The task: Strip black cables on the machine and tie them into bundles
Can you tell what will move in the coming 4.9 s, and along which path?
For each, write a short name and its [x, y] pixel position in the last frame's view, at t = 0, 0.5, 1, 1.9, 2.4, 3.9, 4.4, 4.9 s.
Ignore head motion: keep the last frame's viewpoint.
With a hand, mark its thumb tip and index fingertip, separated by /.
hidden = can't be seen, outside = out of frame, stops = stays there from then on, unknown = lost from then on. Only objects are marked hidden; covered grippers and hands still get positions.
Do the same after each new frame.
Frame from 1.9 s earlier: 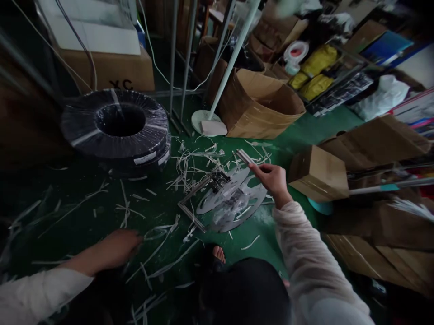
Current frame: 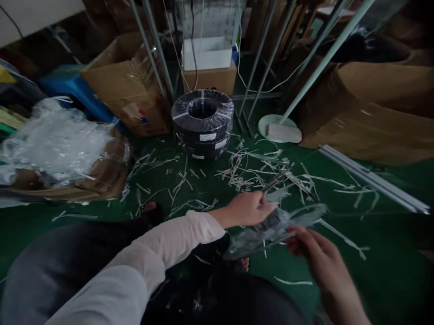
white slotted reel cover disc: [261, 219] [189, 193] [194, 201] [194, 201] [194, 201] [194, 201] [194, 199] [197, 190]
white reel base with metal hub: [275, 231] [191, 204] [195, 208] stops
small metal locking collar: hidden [184, 184] [191, 195] [189, 191] [189, 190] hidden hidden hidden
left hand: [277, 207]/[265, 209] [210, 213]/[206, 209] [210, 228]/[209, 224] [183, 196]/[184, 194] [185, 191]/[191, 187] [165, 187]/[166, 194] [163, 186]/[164, 191] [162, 180]/[164, 184]
right hand: [296, 230]/[287, 231] [209, 220]/[209, 223] [222, 209]/[223, 211] [199, 189]/[201, 187] [196, 183]/[191, 188] [222, 190]/[222, 197] [224, 190]/[225, 197] [230, 184]/[230, 190]

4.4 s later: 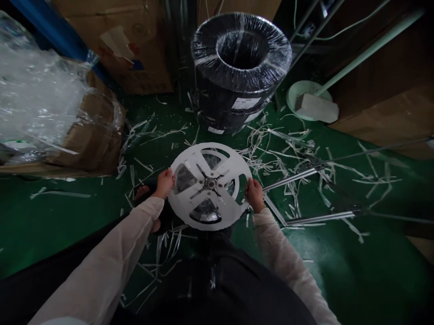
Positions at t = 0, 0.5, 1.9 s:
white slotted reel cover disc: [210, 184] [217, 175] [215, 121]
left hand: [172, 167]/[174, 175] [172, 161]/[176, 167] [193, 174]/[189, 166]
right hand: [250, 177]/[248, 184] [263, 172]/[262, 179] [227, 188]/[233, 177]

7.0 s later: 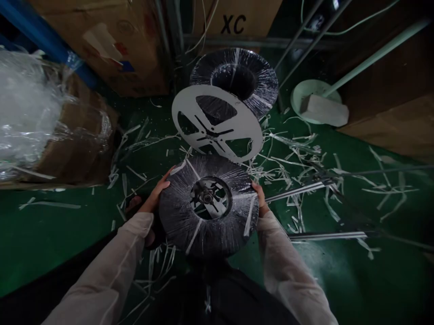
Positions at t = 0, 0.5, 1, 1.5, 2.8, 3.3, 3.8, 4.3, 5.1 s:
wrapped black cable coil: [210, 203] [206, 198] [205, 195] [205, 195] [206, 197] [207, 197] [205, 197] [204, 198] [202, 199]
left hand: [169, 180]/[176, 169] [178, 175]/[183, 167] [180, 174]/[183, 167] [179, 179]/[177, 172] [190, 192]/[180, 174] [199, 185]/[196, 168] [197, 186]/[194, 170] [193, 189]/[189, 174] [186, 205]/[184, 185]
right hand: [251, 181]/[241, 175] [241, 181]/[235, 173] [235, 181]/[232, 175] [236, 188]/[235, 184] [197, 235]/[192, 226] [216, 217]/[213, 213] [219, 220]/[213, 212] [203, 207]/[209, 197] [198, 204]/[207, 200]

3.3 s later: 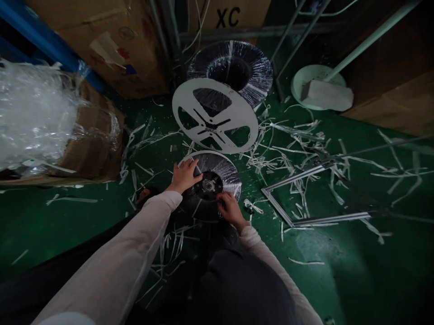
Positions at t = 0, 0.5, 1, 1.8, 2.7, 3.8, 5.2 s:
left hand: [202, 174]/[198, 159] [199, 175]/[197, 161] [196, 178]/[192, 164] [190, 193]/[187, 175] [211, 181]/[211, 177] [213, 181]/[211, 179] [199, 184]/[204, 184]
right hand: [219, 203]/[215, 199] [221, 206]/[215, 199] [206, 193]/[211, 185] [201, 191]/[210, 188] [224, 177]/[219, 173] [216, 173]/[211, 171] [210, 178]/[203, 175]

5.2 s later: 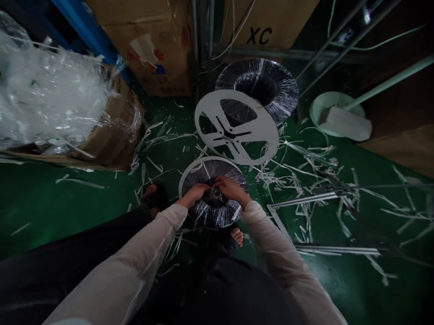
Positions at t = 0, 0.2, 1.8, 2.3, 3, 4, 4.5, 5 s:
white slotted reel cover disc: [235, 128] [235, 128] [235, 128] [235, 128] [235, 128] [232, 127] [271, 112] [213, 195]
left hand: [208, 189]/[213, 190] [207, 189]/[213, 186] [207, 188]/[212, 188] [207, 189]/[212, 188] [206, 188]/[211, 188] [186, 179]/[188, 177] [162, 155]/[166, 154] [173, 179]/[178, 184]
right hand: [220, 186]/[214, 181] [221, 187]/[215, 182] [221, 191]/[215, 185] [220, 192]/[213, 184] [220, 192]/[212, 183] [269, 124]/[269, 128] [358, 156]/[337, 170] [261, 186]/[259, 188]

